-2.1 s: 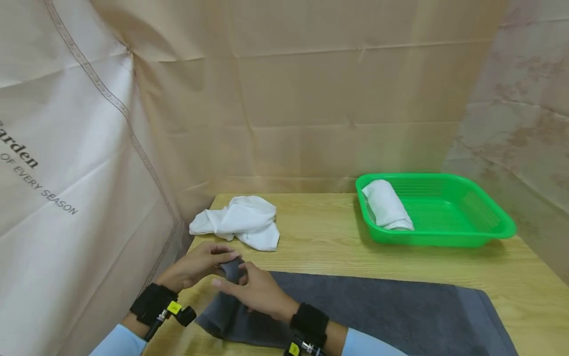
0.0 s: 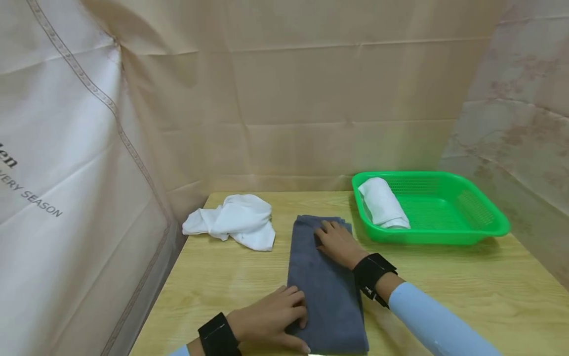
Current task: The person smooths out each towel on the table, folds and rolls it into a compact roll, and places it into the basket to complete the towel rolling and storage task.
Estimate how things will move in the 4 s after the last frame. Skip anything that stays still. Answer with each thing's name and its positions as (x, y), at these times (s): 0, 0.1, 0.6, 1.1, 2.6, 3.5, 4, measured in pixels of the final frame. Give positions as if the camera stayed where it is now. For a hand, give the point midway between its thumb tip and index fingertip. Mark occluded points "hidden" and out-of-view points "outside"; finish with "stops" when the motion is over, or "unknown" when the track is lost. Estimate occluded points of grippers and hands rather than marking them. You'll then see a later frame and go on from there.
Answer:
dark gray towel: (326, 285) (328, 282) (326, 279) (325, 270) (327, 259) stops
left hand: (302, 340) (307, 339) (307, 338) (303, 302) (307, 286) (310, 281) (309, 281)
right hand: (318, 243) (315, 246) (347, 337) (354, 300) (351, 288) (351, 282) (350, 283)

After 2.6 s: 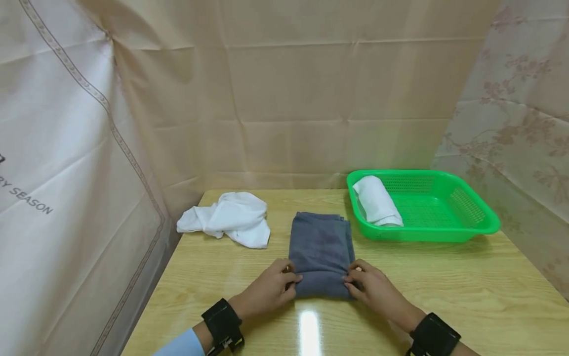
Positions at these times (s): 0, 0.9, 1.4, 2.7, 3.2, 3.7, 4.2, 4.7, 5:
left hand: (301, 283) (304, 279) (303, 278) (305, 277) (304, 264) stops
right hand: (345, 285) (345, 279) (344, 280) (337, 282) (338, 270) stops

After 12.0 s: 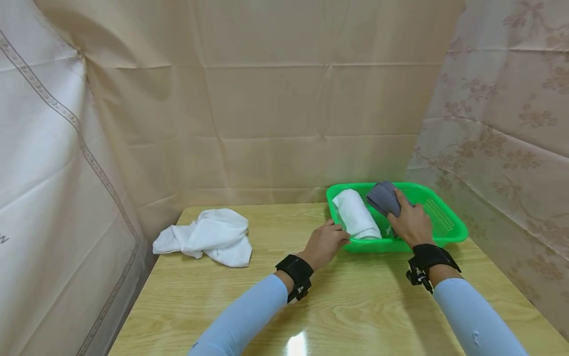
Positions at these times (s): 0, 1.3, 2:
dark gray towel: (385, 200) (381, 205) (379, 214)
right hand: (395, 200) (390, 206) (385, 217)

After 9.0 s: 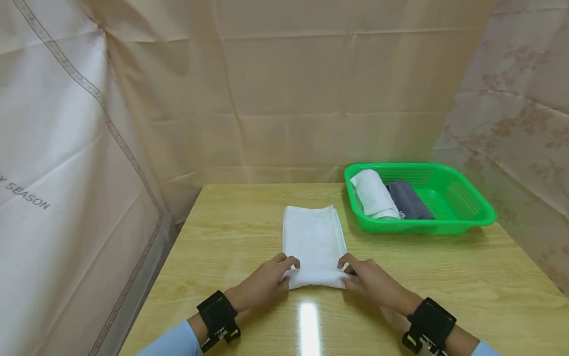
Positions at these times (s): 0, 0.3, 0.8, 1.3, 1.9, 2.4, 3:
left hand: (295, 275) (293, 270) (296, 268) (297, 263) (295, 258) (294, 260) (295, 249)
right hand: (341, 275) (341, 270) (342, 274) (344, 260) (341, 260) (340, 258) (338, 250)

